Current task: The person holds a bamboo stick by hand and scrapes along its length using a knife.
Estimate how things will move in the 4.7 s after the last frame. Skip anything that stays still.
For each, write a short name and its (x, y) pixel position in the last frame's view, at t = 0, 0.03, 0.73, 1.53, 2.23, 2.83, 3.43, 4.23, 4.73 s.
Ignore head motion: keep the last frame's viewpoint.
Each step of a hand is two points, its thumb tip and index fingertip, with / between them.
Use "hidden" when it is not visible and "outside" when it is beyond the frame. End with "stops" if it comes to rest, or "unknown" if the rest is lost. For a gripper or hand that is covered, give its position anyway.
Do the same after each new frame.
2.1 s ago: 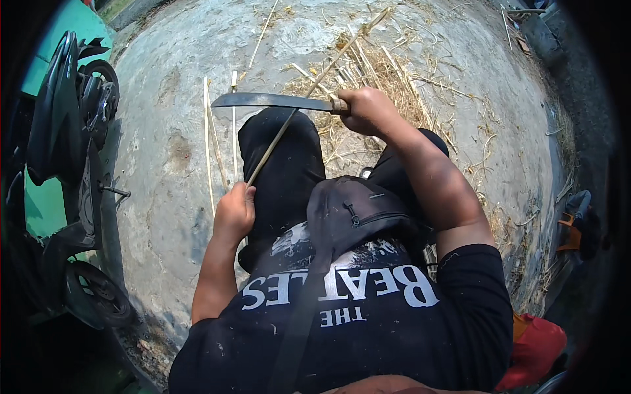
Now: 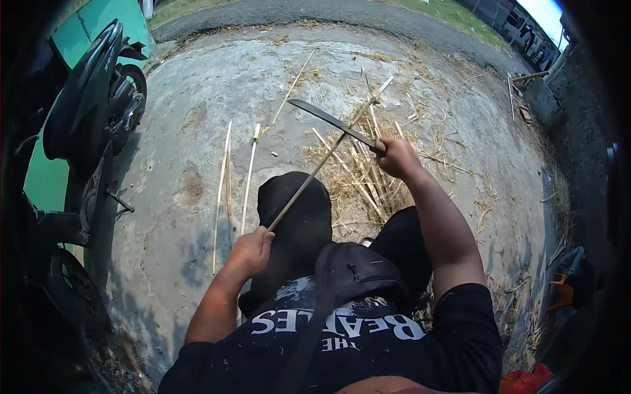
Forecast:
long machete knife with wooden handle: (338, 124) (335, 126) (308, 175) (308, 186) (302, 154) (337, 134) (346, 118) (343, 119) (318, 163)
long thin bamboo stick: (321, 164) (318, 165) (324, 171) (329, 179) (322, 171) (325, 169) (320, 162) (318, 159) (313, 170)
left hand: (272, 231)/(264, 239) (271, 232)/(263, 239) (274, 232)/(266, 239) (287, 226)/(278, 233) (281, 227)/(273, 234) (280, 227)/(271, 236) (275, 227)/(266, 235) (271, 227)/(262, 235) (269, 228)/(261, 237)
right hand: (377, 154)/(376, 153) (375, 154)/(375, 152) (363, 175)/(364, 173) (362, 186)/(364, 183) (354, 176)/(356, 172) (377, 168)/(376, 165) (376, 157)/(376, 152) (380, 146)/(384, 147) (373, 156)/(376, 155)

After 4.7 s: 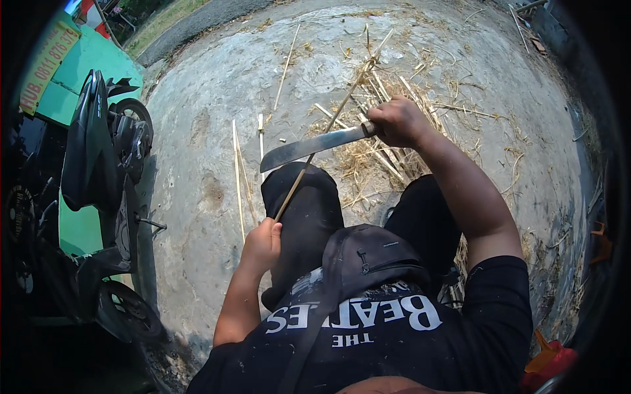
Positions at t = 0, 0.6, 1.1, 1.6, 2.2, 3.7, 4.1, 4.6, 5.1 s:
long machete knife with wooden handle: (318, 144) (325, 124) (330, 150) (325, 146) (404, 77) (312, 131) (317, 111) (305, 136) (301, 128)
long thin bamboo stick: (314, 153) (316, 145) (314, 167) (312, 164) (317, 154) (300, 164) (298, 159) (292, 161) (303, 160)
left hand: (279, 223)/(273, 231) (279, 221)/(273, 230) (270, 234)/(265, 242) (259, 252)/(257, 260) (260, 258)/(257, 268) (260, 247)/(261, 260) (261, 244)/(263, 258) (263, 239)/(258, 248) (273, 232)/(263, 241)
right hand: (377, 124)/(381, 122) (381, 117)/(385, 115) (392, 128)/(396, 128) (388, 129)/(391, 126) (424, 130)/(426, 120) (367, 128)/(370, 126) (371, 130)/(373, 126) (361, 144)/(362, 140) (357, 147)/(355, 140)

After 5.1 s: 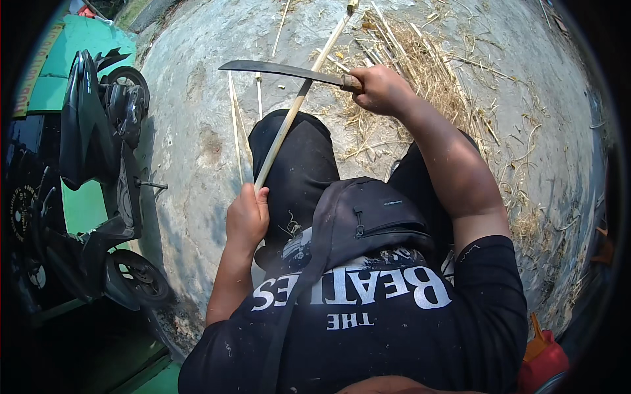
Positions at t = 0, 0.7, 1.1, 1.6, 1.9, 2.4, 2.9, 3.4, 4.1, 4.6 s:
long machete knife with wooden handle: (294, 71) (318, 44) (334, 36) (301, 57) (314, 48) (326, 41) (307, 50) (293, 70) (323, 29) (331, 17)
long thin bamboo stick: (296, 106) (302, 105) (306, 109) (300, 108) (304, 102) (310, 99) (305, 99) stops
left hand: (265, 186)/(254, 197) (263, 182)/(253, 193) (263, 182)/(253, 194) (265, 182)/(258, 196) (267, 177)/(261, 189) stops
right hand: (359, 91)/(356, 84) (368, 78)/(365, 72) (375, 75)/(373, 68) (359, 88)/(357, 81) (366, 79)/(363, 73) (374, 80)/(370, 71) (367, 84)/(365, 76) (360, 87)/(360, 81) (367, 69)/(367, 66) (375, 62)/(375, 59)

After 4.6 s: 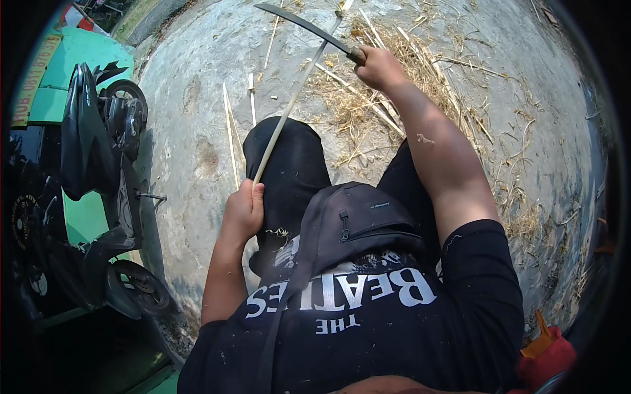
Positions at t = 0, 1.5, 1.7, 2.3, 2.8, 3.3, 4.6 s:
long machete knife with wooden handle: (314, 30) (321, 41) (300, 68) (292, 72) (284, 88) (274, 106) (269, 99)
long thin bamboo stick: (289, 108) (281, 125) (278, 124) (276, 130) (276, 129) (273, 131) (279, 128)
left hand: (261, 184)/(255, 197) (229, 215)/(226, 229) (229, 218)/(226, 232) (228, 224)/(222, 236) (233, 220)/(228, 230) (243, 212)/(238, 223) (248, 202)/(240, 213)
right hand: (359, 71)/(359, 67) (372, 67)/(371, 64) (363, 78)/(361, 76) (360, 85)/(354, 79) (352, 84)/(353, 80) (341, 98)/(337, 94) (334, 105)/(332, 99)

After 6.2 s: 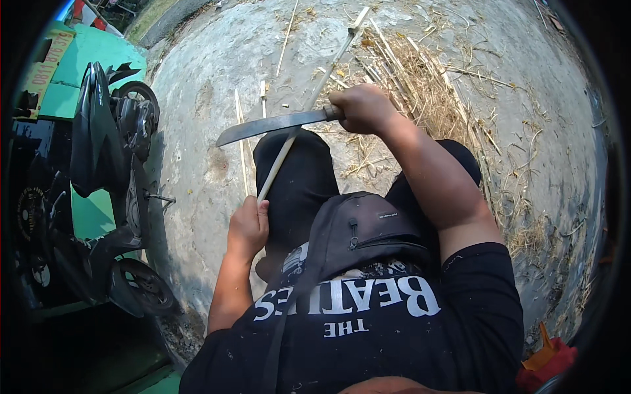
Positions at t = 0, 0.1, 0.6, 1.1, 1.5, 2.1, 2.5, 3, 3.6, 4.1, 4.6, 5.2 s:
long machete knife with wooden handle: (281, 122) (321, 57) (320, 52) (330, 45) (323, 46) (341, 35) (340, 37) (329, 43) (271, 119) (282, 104) (311, 55) (316, 59)
long thin bamboo stick: (297, 130) (306, 113) (306, 111) (309, 110) (310, 109) (311, 108) (309, 109) (307, 109) (296, 128) (300, 121) (287, 124) (284, 135)
left hand: (265, 199)/(256, 209) (266, 196)/(257, 205) (266, 193)/(258, 203) (265, 194)/(256, 204) (268, 195)/(259, 204) (269, 191)/(260, 201) (269, 192)/(261, 202) (271, 190)/(262, 200) (274, 188)/(264, 199) (275, 186)/(266, 197) (255, 210)/(252, 221) (242, 224)/(238, 236)
right hand: (346, 108)/(341, 102) (363, 97)/(361, 92) (365, 91)/(363, 87) (372, 83)/(373, 79) (369, 88)/(368, 83) (367, 83)/(368, 82) (368, 87)/(368, 83) (362, 93)/(362, 88) (332, 121)/(334, 118) (339, 112)/(339, 108) (364, 84)/(366, 81) (369, 85)/(370, 83)

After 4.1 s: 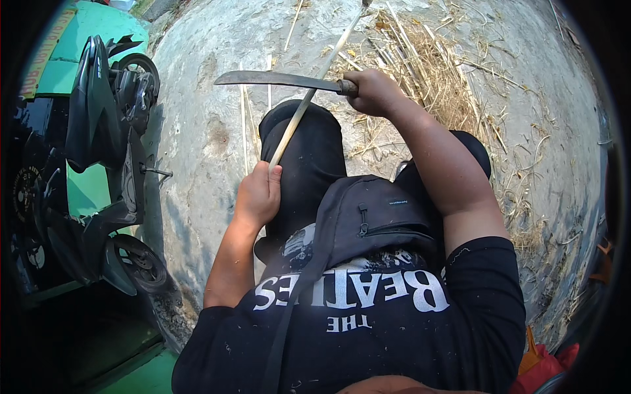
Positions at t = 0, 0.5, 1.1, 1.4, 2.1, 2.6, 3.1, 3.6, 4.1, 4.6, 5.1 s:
long machete knife with wooden handle: (289, 80) (323, 31) (328, 36) (319, 48) (325, 32) (323, 29) (298, 94) (294, 89) (319, 35) (301, 59) (332, 22)
long thin bamboo stick: (308, 98) (294, 101) (289, 112) (287, 113) (286, 110) (292, 113) (289, 117) (289, 117) (289, 115) (295, 115) (290, 112)
left hand: (278, 165)/(268, 177) (256, 190)/(252, 201) (241, 204)/(237, 217) (240, 208)/(236, 220) (238, 210)/(234, 221) (244, 211)/(244, 227) (245, 210)/(241, 222) (238, 214)/(232, 223) (237, 219)/(231, 227) (236, 215)/(231, 225) (231, 213)/(226, 222)
right hand: (349, 92)/(350, 88) (377, 65)/(379, 62) (383, 66)/(383, 65) (381, 69)/(381, 66) (383, 54)/(387, 56) (383, 50)/(385, 52) (368, 72)/(371, 72) (366, 68)/(370, 68) (378, 57)/(381, 57) (363, 74)/(364, 72) (371, 78)/(365, 73)

